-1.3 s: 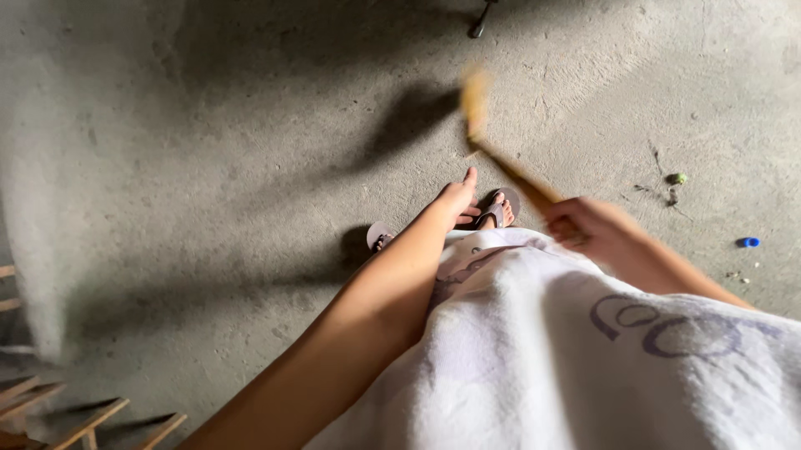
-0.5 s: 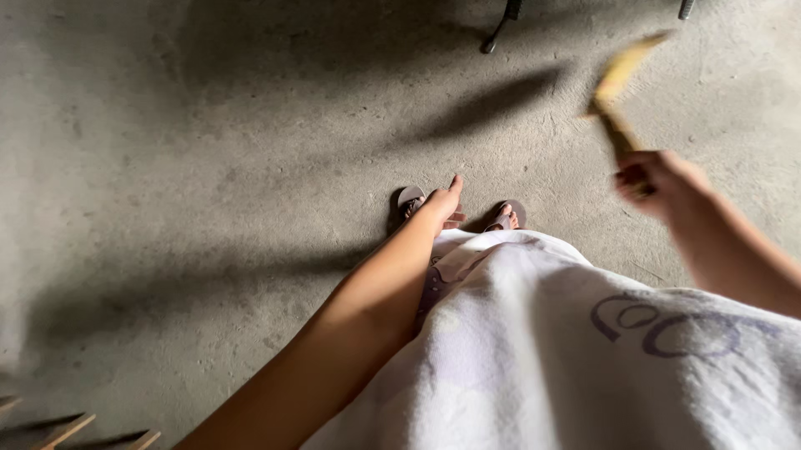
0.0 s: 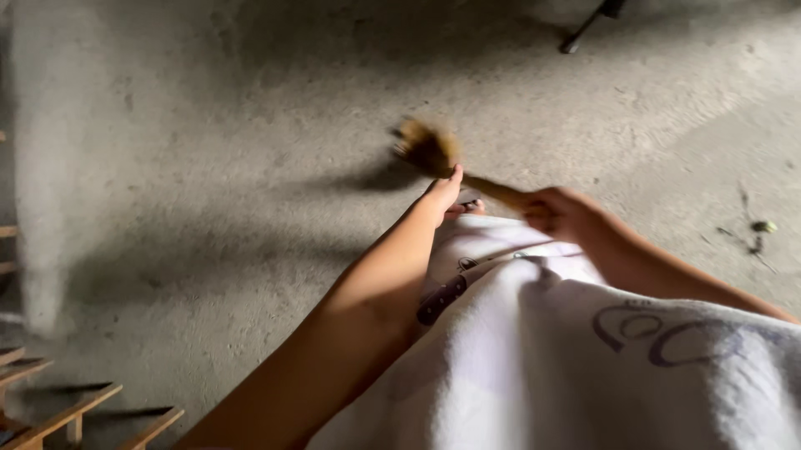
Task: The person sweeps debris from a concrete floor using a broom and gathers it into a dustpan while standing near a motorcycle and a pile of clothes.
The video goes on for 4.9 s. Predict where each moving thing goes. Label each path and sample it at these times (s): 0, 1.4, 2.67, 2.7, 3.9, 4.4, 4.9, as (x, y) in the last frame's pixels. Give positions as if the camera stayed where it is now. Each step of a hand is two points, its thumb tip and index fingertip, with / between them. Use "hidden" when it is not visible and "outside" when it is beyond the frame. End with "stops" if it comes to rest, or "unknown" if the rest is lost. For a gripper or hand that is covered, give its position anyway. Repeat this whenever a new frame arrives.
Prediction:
yellow straw broom: (463, 177) outside outside outside outside outside outside
left hand: (459, 168)/(461, 187) (542, 134)/(532, 160) (673, 96)/(645, 127) (671, 96)/(641, 126) (764, 86)/(712, 114) outside/(760, 149) outside
right hand: (527, 206)/(525, 204) outside outside outside outside outside outside

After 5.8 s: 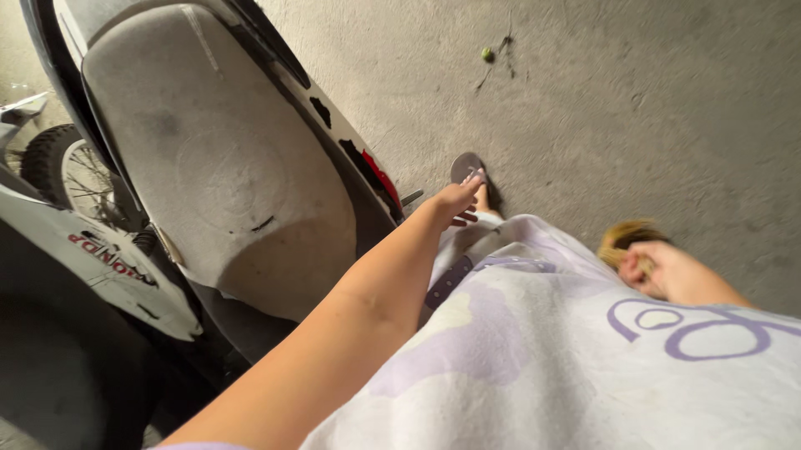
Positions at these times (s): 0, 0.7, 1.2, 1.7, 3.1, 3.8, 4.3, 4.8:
yellow straw broom: (626, 244) (593, 175) (532, 137) (684, 205) (585, 72) (681, 188) (662, 19) outside
left hand: (480, 177)/(478, 200) (485, 168)/(481, 191) (493, 160)/(488, 182) (577, 154)/(559, 174) (529, 70)/(511, 92) (556, 63)/(537, 84) (611, 92)/(588, 110) (707, 150)/(679, 162)
right hand: (625, 251)/(624, 258) (611, 264)/(611, 266) (542, 195)/(544, 193) (655, 281)/(651, 285) (570, 151)/(569, 156) (641, 217)/(646, 218) (655, 155)/(680, 121) (743, 290)/(740, 293)

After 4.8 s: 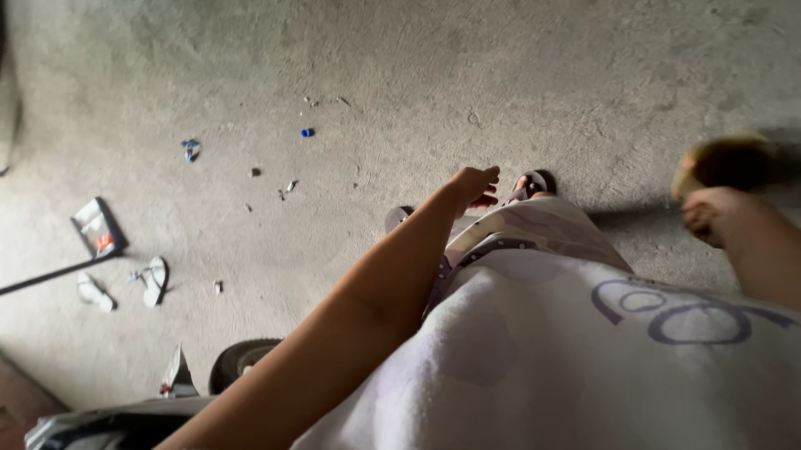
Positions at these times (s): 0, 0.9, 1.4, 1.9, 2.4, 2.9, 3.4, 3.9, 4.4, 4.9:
yellow straw broom: (696, 172) (739, 109) (475, 107) (710, 67) (459, 22) (658, 2) outside outside outside outside
left hand: (495, 171)/(496, 184) (519, 151)/(517, 164) (524, 138)/(523, 150) (529, 108)/(525, 126) (501, 73)/(501, 90) (493, 63)/(492, 81) (524, 37)/(518, 53) outside outside outside
right hand: (657, 215)/(661, 217) (724, 172)/(733, 175) (564, 147)/(568, 152) (715, 130)/(720, 131) (564, 76)/(546, 66) (655, 59)/(657, 63) (606, 22)/(590, 14) outside outside outside

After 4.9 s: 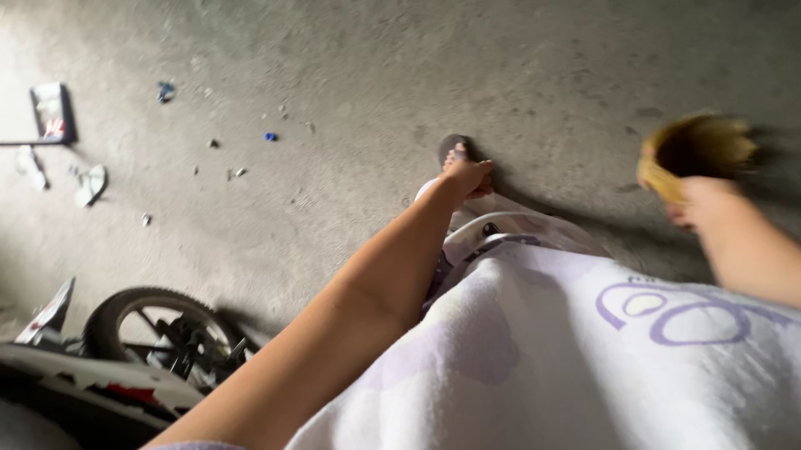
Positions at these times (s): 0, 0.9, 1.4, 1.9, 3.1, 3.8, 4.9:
yellow straw broom: (661, 165) (650, 90) (384, 62) (792, 41) outside outside outside
left hand: (490, 162)/(483, 169) (444, 101)/(446, 116) (452, 98)/(452, 113) (550, 43)/(548, 60) outside outside outside
right hand: (674, 182)/(665, 188) (651, 129)/(643, 153) (475, 75)/(481, 85) (783, 54)/(768, 77) outside outside outside

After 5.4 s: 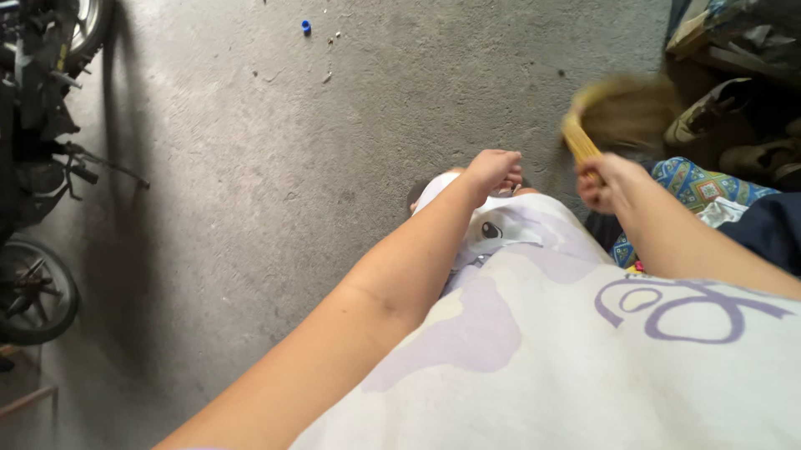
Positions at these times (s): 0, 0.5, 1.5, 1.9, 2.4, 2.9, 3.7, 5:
yellow straw broom: (582, 127) (622, 108) outside outside outside outside outside outside
left hand: (517, 156)/(520, 164) (526, 121)/(528, 129) outside outside outside outside outside outside
right hand: (577, 169)/(584, 172) (617, 193)/(619, 198) (648, 36)/(649, 41) outside outside outside outside outside

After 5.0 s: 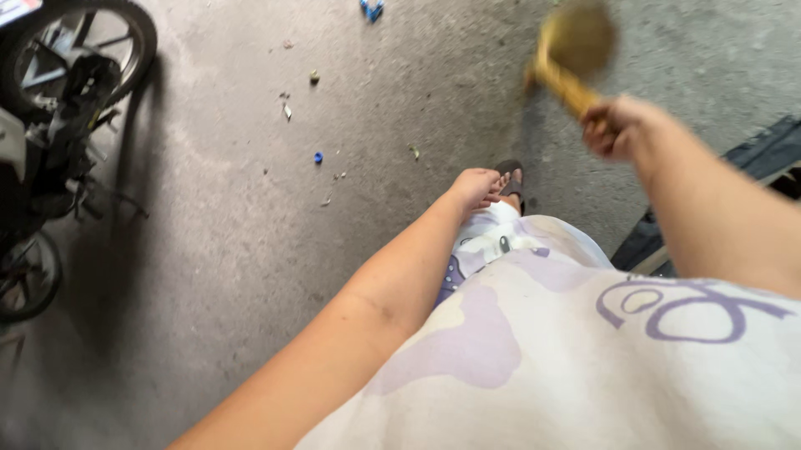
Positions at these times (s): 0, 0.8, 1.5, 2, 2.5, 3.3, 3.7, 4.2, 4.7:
yellow straw broom: (557, 75) (544, 127) (549, 184) (548, 161) (546, 266) (507, 173) (584, 386) (476, 115) (480, 271)
left hand: (496, 175)/(502, 181) (467, 179)/(475, 180) (534, 203)/(556, 198) (572, 247)/(575, 250) (596, 279)/(598, 275) (607, 335)/(612, 325) (587, 327)/(594, 320) (529, 288)/(532, 283) (480, 219)/(484, 214)
right hand: (581, 115)/(591, 119) (569, 93)/(574, 104) (602, 194)/(604, 205) (585, 91)/(582, 106) (633, 218)/(641, 218) (580, 174)/(584, 174) (603, 327)/(612, 325) (516, 105)/(518, 106) (529, 195)/(534, 202)

